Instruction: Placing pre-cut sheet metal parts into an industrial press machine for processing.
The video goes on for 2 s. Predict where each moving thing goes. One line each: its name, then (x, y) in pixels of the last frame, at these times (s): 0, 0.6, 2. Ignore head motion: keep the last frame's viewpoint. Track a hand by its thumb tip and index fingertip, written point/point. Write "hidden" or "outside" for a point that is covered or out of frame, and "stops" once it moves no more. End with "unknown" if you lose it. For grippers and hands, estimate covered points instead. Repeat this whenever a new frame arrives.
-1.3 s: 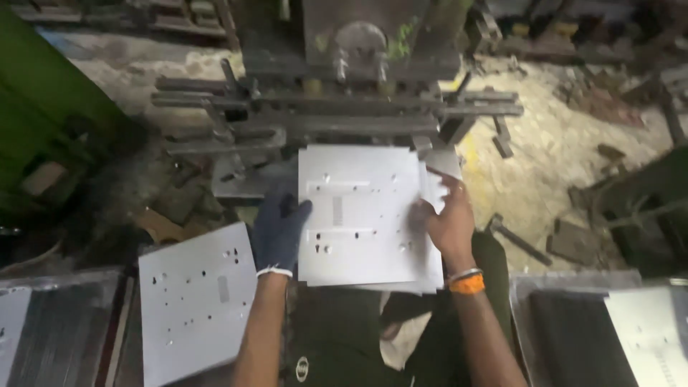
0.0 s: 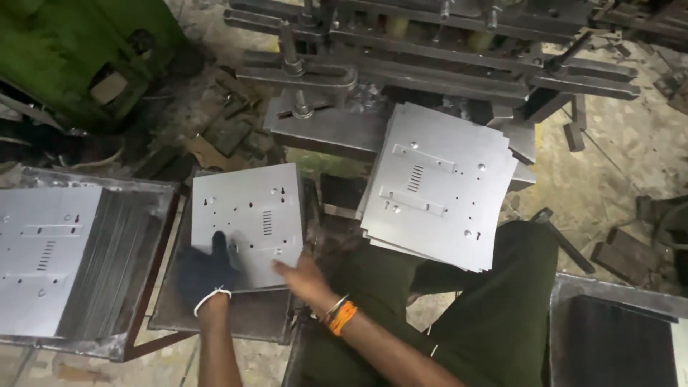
perforated silver sheet metal plate: (247, 227) (244, 215) (425, 116)
left hand: (218, 233)/(193, 249) (202, 231)/(189, 243) (367, 107)/(373, 108)
right hand: (276, 259)/(285, 244) (284, 242)/(288, 236) (476, 130)/(474, 127)

